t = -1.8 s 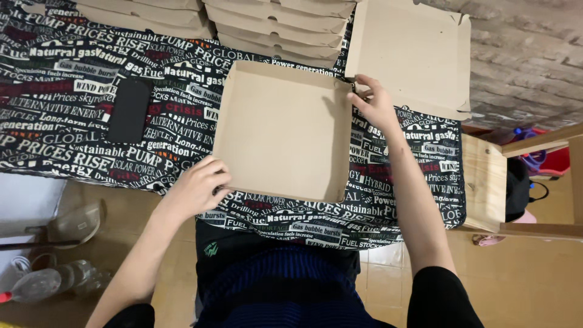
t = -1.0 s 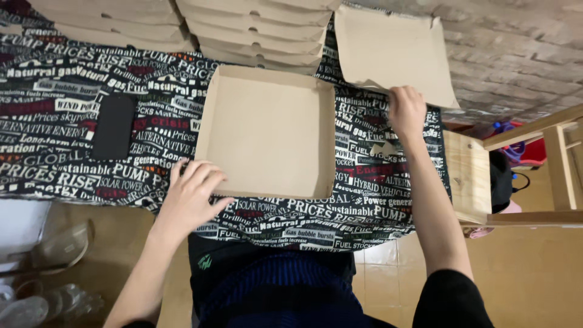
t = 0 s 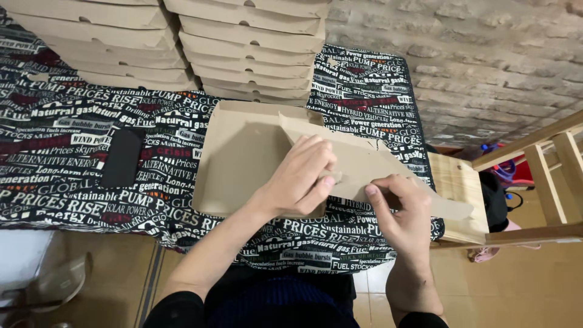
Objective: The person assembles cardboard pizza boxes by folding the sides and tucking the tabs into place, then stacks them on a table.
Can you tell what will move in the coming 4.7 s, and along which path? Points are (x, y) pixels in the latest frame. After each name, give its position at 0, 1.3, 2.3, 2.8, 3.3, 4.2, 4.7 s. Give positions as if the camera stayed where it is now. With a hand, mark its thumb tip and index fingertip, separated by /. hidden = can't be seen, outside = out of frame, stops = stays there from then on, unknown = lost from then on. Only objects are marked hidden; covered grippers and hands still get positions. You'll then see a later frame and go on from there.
brown cardboard pizza box lid: (369, 169) (306, 154) (288, 155) (289, 157) (290, 155) (269, 147) (267, 147)
left hand: (333, 180)/(328, 174) (299, 182)/(304, 143) (286, 184)/(279, 191) (272, 184)/(280, 173) (256, 183)/(249, 190) (291, 184)/(283, 184) (282, 181)/(287, 164)
right hand: (370, 183)/(365, 192) (342, 189)/(341, 186) (304, 191)/(297, 160) (299, 190)/(298, 160) (336, 178)/(338, 157) (305, 186)/(303, 185) (298, 183)/(288, 164)

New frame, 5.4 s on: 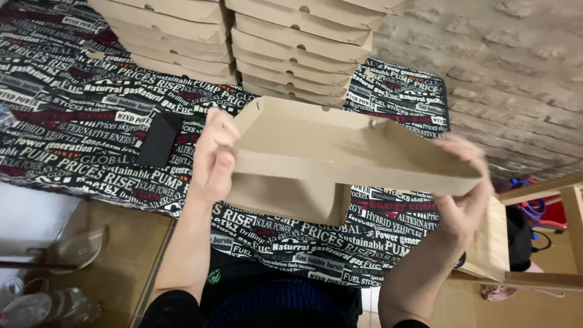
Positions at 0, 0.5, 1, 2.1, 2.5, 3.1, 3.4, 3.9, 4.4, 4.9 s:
brown cardboard pizza box base tray: (287, 187) (287, 187) (287, 187) (287, 187) (287, 187) (287, 187) (287, 187) (287, 187) (287, 187) (280, 234)
brown cardboard pizza box lid: (337, 146) (317, 140) (317, 154) (314, 159) (302, 149) (292, 155) (316, 147) (295, 153) (298, 160) (287, 183)
left hand: (225, 157)/(229, 156) (264, 119)/(264, 106) (307, 190)/(298, 193) (301, 196)/(290, 194) (204, 127)/(222, 129) (162, 137)/(190, 122) (245, 76)/(236, 44) (259, 96)/(256, 87) (262, 103)/(257, 99) (255, 125)/(245, 125)
right hand: (435, 188)/(445, 151) (388, 181)/(395, 178) (333, 191)/(331, 192) (342, 193)/(349, 176) (388, 209)/(392, 186) (385, 227)/(399, 185) (401, 114)/(413, 98) (349, 122)/(357, 117) (358, 127)/(361, 127) (354, 153)/(357, 152)

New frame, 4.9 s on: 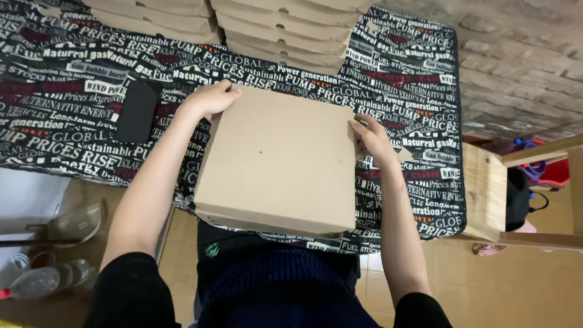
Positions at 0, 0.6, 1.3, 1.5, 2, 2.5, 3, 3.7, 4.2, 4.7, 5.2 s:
brown cardboard pizza box base tray: (271, 228) (257, 211) (257, 211) (257, 211) hidden hidden hidden hidden hidden hidden hidden
brown cardboard pizza box lid: (282, 155) (286, 149) (293, 140) (293, 140) (293, 139) (295, 137) (295, 139) (297, 145) (304, 146) (314, 147) (317, 150)
left hand: (243, 92)/(233, 92) (242, 82)/(235, 88) (221, 215)/(230, 164) (231, 212)/(230, 171) (226, 199)/(225, 172) (225, 196)/(224, 168) (233, 199)/(228, 168) (238, 216)/(236, 179) (244, 220)/(243, 180) (296, 210)/(294, 189) (283, 210)/(287, 190)
right hand: (353, 121)/(357, 118) (330, 228)/(328, 193) (347, 212)/(349, 185) (347, 211)/(351, 187) (347, 211)/(352, 193) (347, 213)/(347, 196) (348, 213)/(347, 203) (348, 213)/(354, 206) (371, 207)/(364, 199) (379, 213)/(372, 204) (364, 224)/(362, 215)

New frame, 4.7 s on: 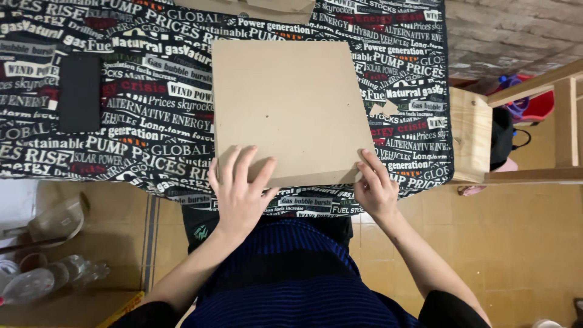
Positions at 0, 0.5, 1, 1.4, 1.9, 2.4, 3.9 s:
brown cardboard pizza box base tray: hidden hidden hidden (314, 131) (348, 123) (349, 128) (339, 104)
brown cardboard pizza box lid: (289, 110) (293, 112) (301, 122) (315, 105) (345, 105) (343, 111) (321, 69)
left hand: (278, 180)/(272, 160) (265, 182)/(265, 161) (276, 203)/(277, 178) (283, 178)/(285, 156) (341, 131)/(335, 128) (359, 129)/(344, 94) (341, 97)/(328, 6)
right hand: (364, 172)/(357, 164) (351, 185)/(347, 177) (332, 191)/(326, 164) (353, 162)/(372, 135) (388, 136)/(403, 75) (401, 148)/(421, 85) (423, 51)/outside

